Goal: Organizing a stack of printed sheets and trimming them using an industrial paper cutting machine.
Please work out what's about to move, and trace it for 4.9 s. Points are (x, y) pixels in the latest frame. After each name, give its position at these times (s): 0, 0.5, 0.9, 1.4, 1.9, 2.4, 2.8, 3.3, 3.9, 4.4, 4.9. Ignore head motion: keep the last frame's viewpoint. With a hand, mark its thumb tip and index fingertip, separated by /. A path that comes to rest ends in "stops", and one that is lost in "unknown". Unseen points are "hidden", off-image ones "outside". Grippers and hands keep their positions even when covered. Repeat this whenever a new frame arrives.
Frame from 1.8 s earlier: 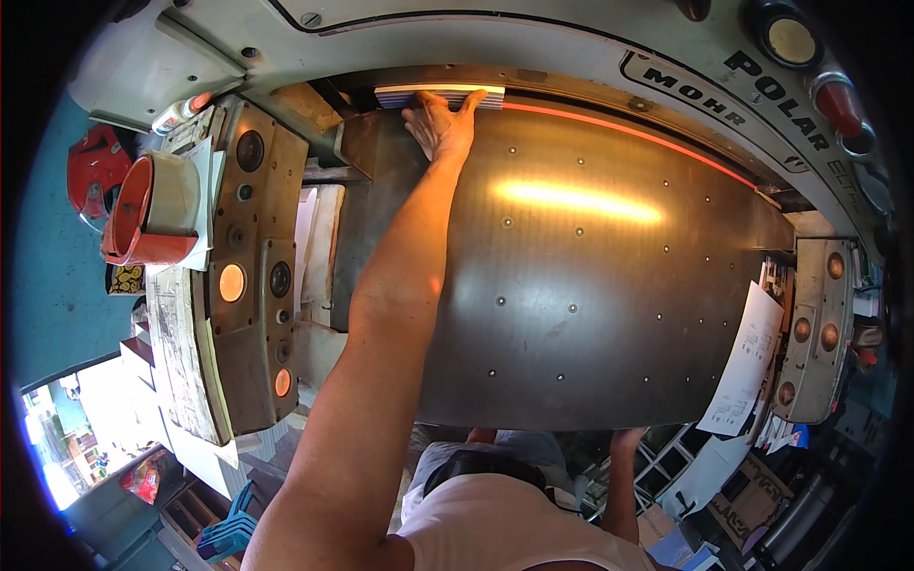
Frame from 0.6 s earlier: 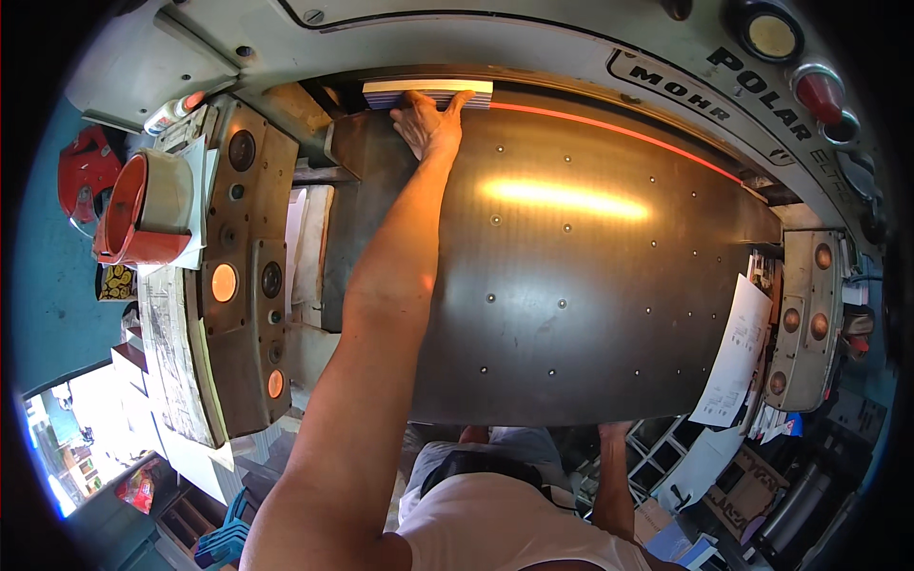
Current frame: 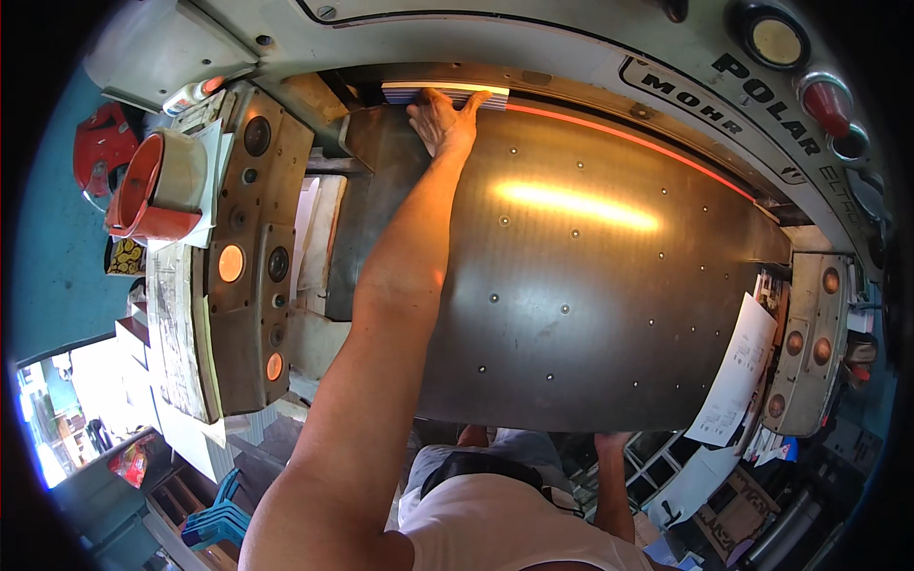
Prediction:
bunch of blue and white paper offcuts: hidden hidden hidden hidden hidden hidden hidden (447, 144) (447, 144) (446, 148) (436, 129)
left hand: (489, 94)/(444, 99) (483, 96)/(440, 99) (483, 91)/(441, 94) (511, 328)/(503, 278) (411, 393)/(446, 371) (401, 406)/(437, 385) (398, 404)/(438, 382) (397, 402)/(437, 381) (419, 429)/(446, 404) (404, 468)/(404, 440) (402, 473)/(394, 441)
right hand: (637, 407)/(622, 390) (625, 425)/(613, 410) (631, 450)/(623, 433) (652, 450)/(679, 425) (689, 428)/(700, 401) (683, 428)/(694, 400) (683, 427)/(695, 397) (683, 427)/(695, 396) (646, 413)/(672, 376) (469, 219)/(464, 136) (466, 146)/(471, 115)

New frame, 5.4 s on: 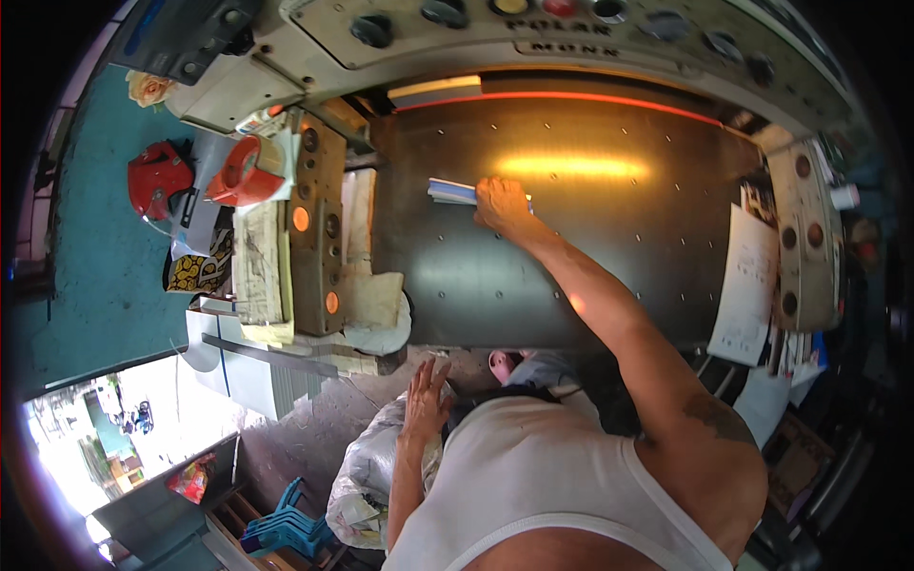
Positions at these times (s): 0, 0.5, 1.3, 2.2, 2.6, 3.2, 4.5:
stack of printed forms with blue edges: (436, 91) (436, 91) (436, 91) (436, 91) (436, 91) (436, 91) (462, 101)
bunch of blue and white paper offcuts: (476, 196) (617, 387) (640, 498) outside hidden hidden hidden
left hand: (448, 398)/(447, 363) (478, 385)/(497, 366) outside outside (598, 458)/(623, 444) (503, 291)/(493, 260) (438, 136)/(431, 147)
right hand: (485, 212)/(490, 196) (597, 382)/(595, 376) (628, 489)/(628, 491) outside (500, 556)/outside (623, 375)/(650, 361) (515, 103)/(516, 97)

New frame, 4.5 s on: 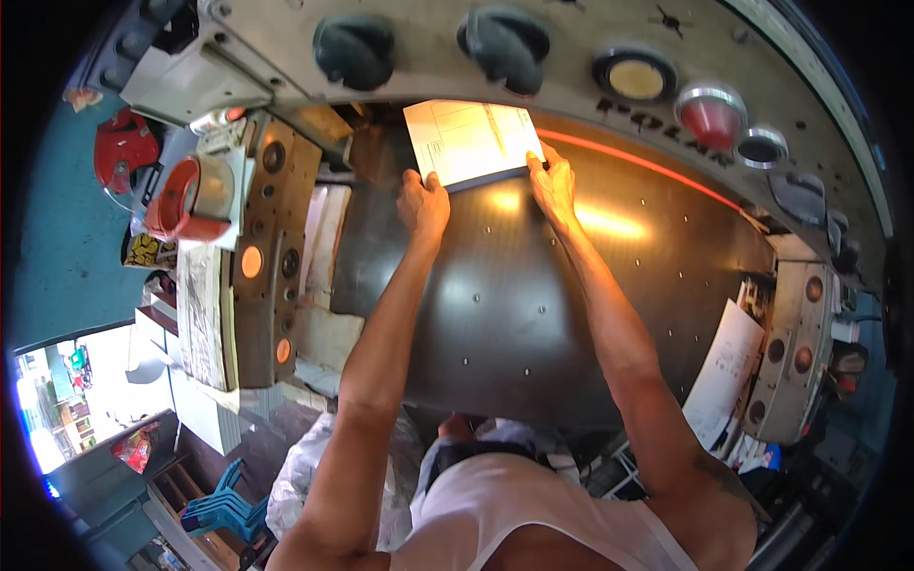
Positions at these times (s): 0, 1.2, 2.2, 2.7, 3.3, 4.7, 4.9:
stack of printed forms with blue edges: (473, 143) (505, 381) (512, 384) (498, 417) (488, 435) (502, 400) (498, 394)
left hand: (433, 175)/(423, 184) (453, 392)/(489, 377) (455, 385)/(470, 382) (490, 373)/(484, 358) (520, 371)/(519, 355) (503, 332)/(517, 333) (561, 296)/(574, 297)
right hand: (534, 152)/(535, 143) (592, 364)/(600, 348) (570, 390)/(577, 373) (545, 431)/(555, 414) (544, 439)/(549, 421) (613, 476)/(614, 468) (615, 478)/(617, 470)

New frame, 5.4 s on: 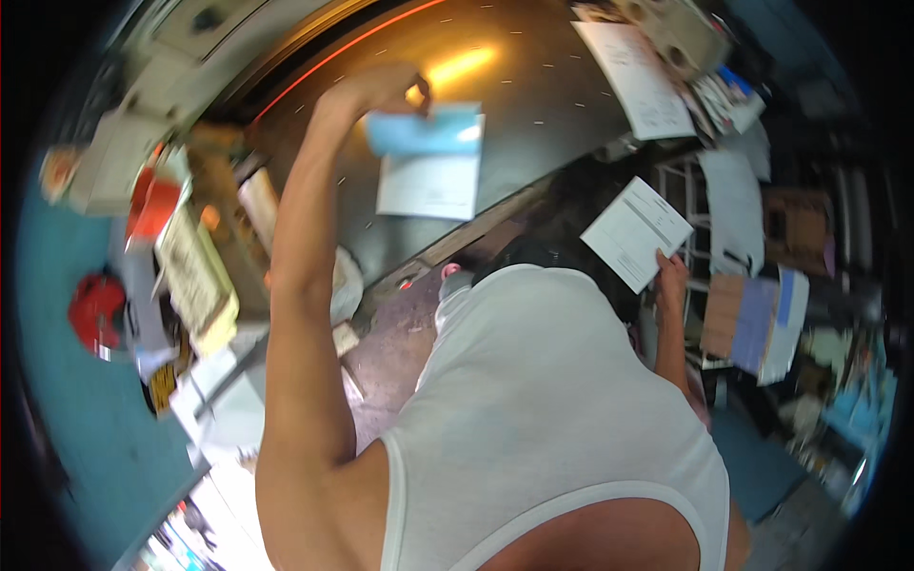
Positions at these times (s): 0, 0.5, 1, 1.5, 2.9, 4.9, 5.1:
single printed form: (637, 234) (666, 258) (686, 169) (660, 105) (659, 111) (707, 156) (738, 179)
left hand: (420, 109)/(426, 96) (434, 168)/(436, 138) (570, 189)/(576, 156) (620, 165)/(639, 124) (608, 189)/(614, 158) (625, 121)/(622, 98) (646, 115)/(644, 96)
right hand: (657, 249)/(656, 244) (672, 283)/(671, 277) (679, 180)/(673, 177) (650, 104)/(657, 101) (661, 121)/(689, 136) (687, 173)/(684, 175) (721, 190)/(721, 192)

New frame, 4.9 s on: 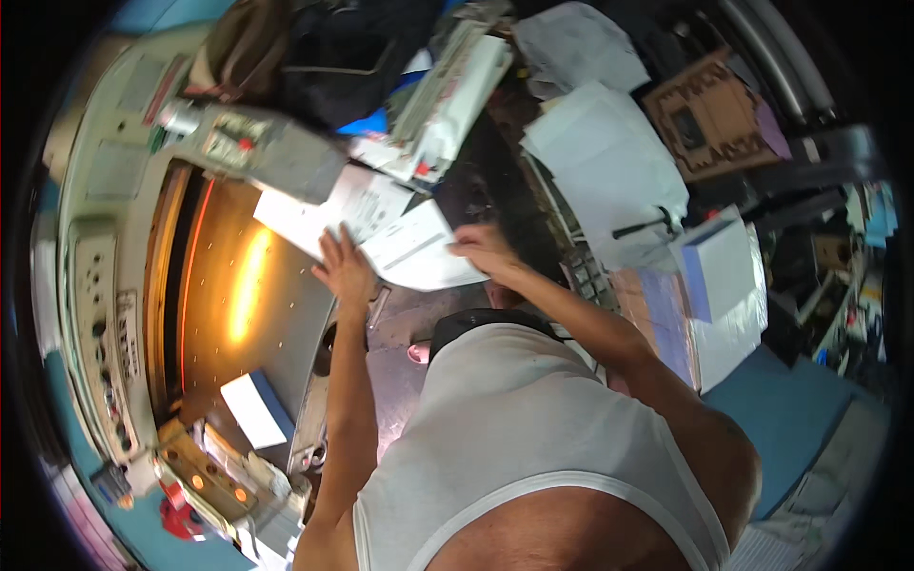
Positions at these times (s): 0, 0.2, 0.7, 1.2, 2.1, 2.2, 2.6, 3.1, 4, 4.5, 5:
single printed form: (423, 248) (487, 236) (555, 161) (497, 222) (364, 240) (361, 244) (350, 252) (371, 238) (379, 244) (379, 244) hidden
large white sheet with printed diagrams: (333, 214) (333, 214) (333, 214) (333, 214) (293, 206) (291, 209) (289, 208) (318, 213) stops
left hand: (359, 248)/(341, 226) (361, 235)/(346, 216) (414, 111)/(424, 69) (383, 262)/(378, 231) (307, 231)/(304, 225) (307, 234)/(303, 229) (303, 233)/(299, 230) (333, 254)/(332, 249) (315, 430)/(302, 433) (262, 429)/(258, 428) (288, 429)/(286, 429)
right hand: (448, 251)/(452, 249) (511, 227)/(518, 225) (572, 164)/(573, 166) (514, 242)/(508, 224) (393, 224)/(395, 218) (392, 232)/(394, 226) (382, 240)/(381, 233) (388, 221)/(393, 218) (355, 344)/(362, 343) (311, 426)/(319, 416) (303, 415)/(323, 404)

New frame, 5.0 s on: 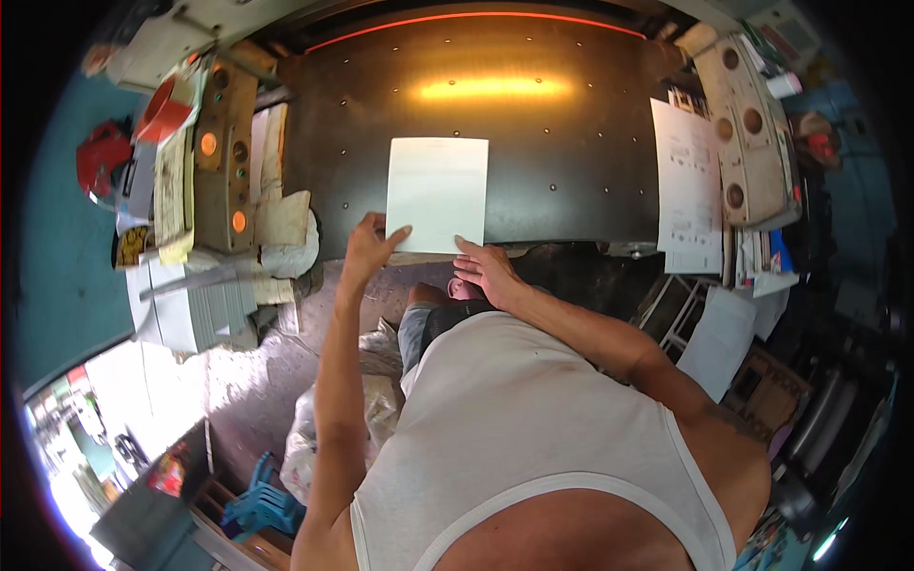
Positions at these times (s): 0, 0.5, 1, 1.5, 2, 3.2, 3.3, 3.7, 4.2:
stack of printed forms with blue edges: (437, 194) (449, 211) (442, 216) (585, 333) (658, 496) (670, 481) (670, 481) hidden hidden
left hand: (407, 230)/(390, 223) (395, 250)/(406, 258) (395, 235)/(403, 229) (550, 332)/(538, 318) (672, 491)/(668, 480) (598, 386)/(601, 376) (572, 351)/(576, 339) (472, 335)/(467, 318) (262, 347)/(278, 333)
right hand: (457, 245)/(463, 252) (467, 263)/(472, 275) (456, 255)/(458, 249) (582, 388)/(570, 366) (640, 515)/(640, 504) (633, 497)/(629, 498) (638, 468)/(636, 468) (585, 349)/(590, 340) (315, 279)/(319, 261)

